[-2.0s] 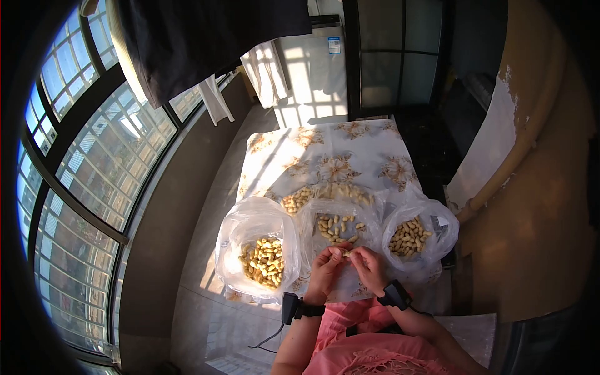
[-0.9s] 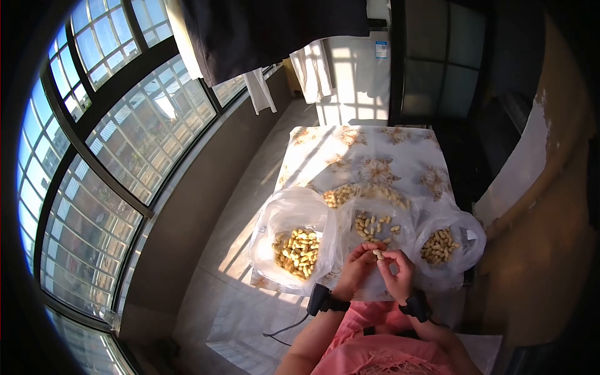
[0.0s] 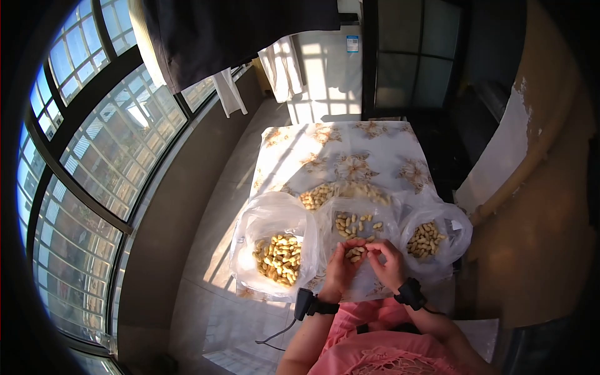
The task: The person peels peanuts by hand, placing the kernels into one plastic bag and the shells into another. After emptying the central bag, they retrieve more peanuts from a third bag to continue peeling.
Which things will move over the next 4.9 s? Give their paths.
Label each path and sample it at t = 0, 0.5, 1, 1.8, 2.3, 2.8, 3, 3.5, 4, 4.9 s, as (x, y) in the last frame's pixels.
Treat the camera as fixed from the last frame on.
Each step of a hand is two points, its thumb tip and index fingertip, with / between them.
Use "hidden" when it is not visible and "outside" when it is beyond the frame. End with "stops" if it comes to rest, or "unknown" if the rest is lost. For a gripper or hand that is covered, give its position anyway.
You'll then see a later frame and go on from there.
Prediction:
handful of peanuts: (355, 254) (358, 257) (362, 264) hidden hidden hidden hidden hidden hidden hidden
left hand: (338, 242)/(357, 240) (347, 244)/(360, 242) (357, 250)/(361, 243) (348, 245)/(357, 243) (352, 247)/(357, 244) (360, 250)/(364, 240) (362, 249)/(364, 242) (362, 249)/(362, 247) (363, 249)/(363, 247) (368, 254)/(365, 247)
right hand: (370, 253)/(369, 246) (367, 253)/(369, 246) (372, 249)/(372, 246) (359, 272)/(363, 265) (372, 259)/(369, 255) (371, 255)/(374, 247) stops

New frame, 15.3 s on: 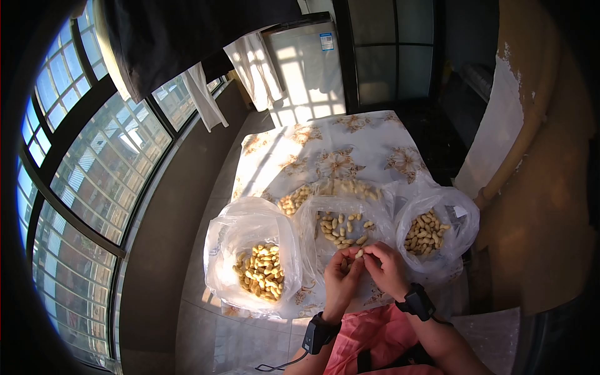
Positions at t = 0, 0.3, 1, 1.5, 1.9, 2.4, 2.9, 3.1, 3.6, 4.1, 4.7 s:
small peanut in shell: (360, 253) (360, 253) (358, 253) (357, 253) (357, 253) (358, 253) (351, 251) (343, 250) (334, 263) hidden hidden

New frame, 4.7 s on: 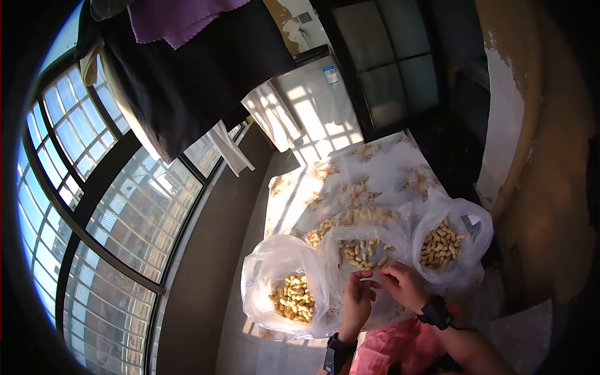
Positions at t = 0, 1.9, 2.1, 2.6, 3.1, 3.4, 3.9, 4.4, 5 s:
long peanut in shell: hidden (367, 279) (367, 279) (367, 277) (372, 275) (372, 275) (377, 273) stops

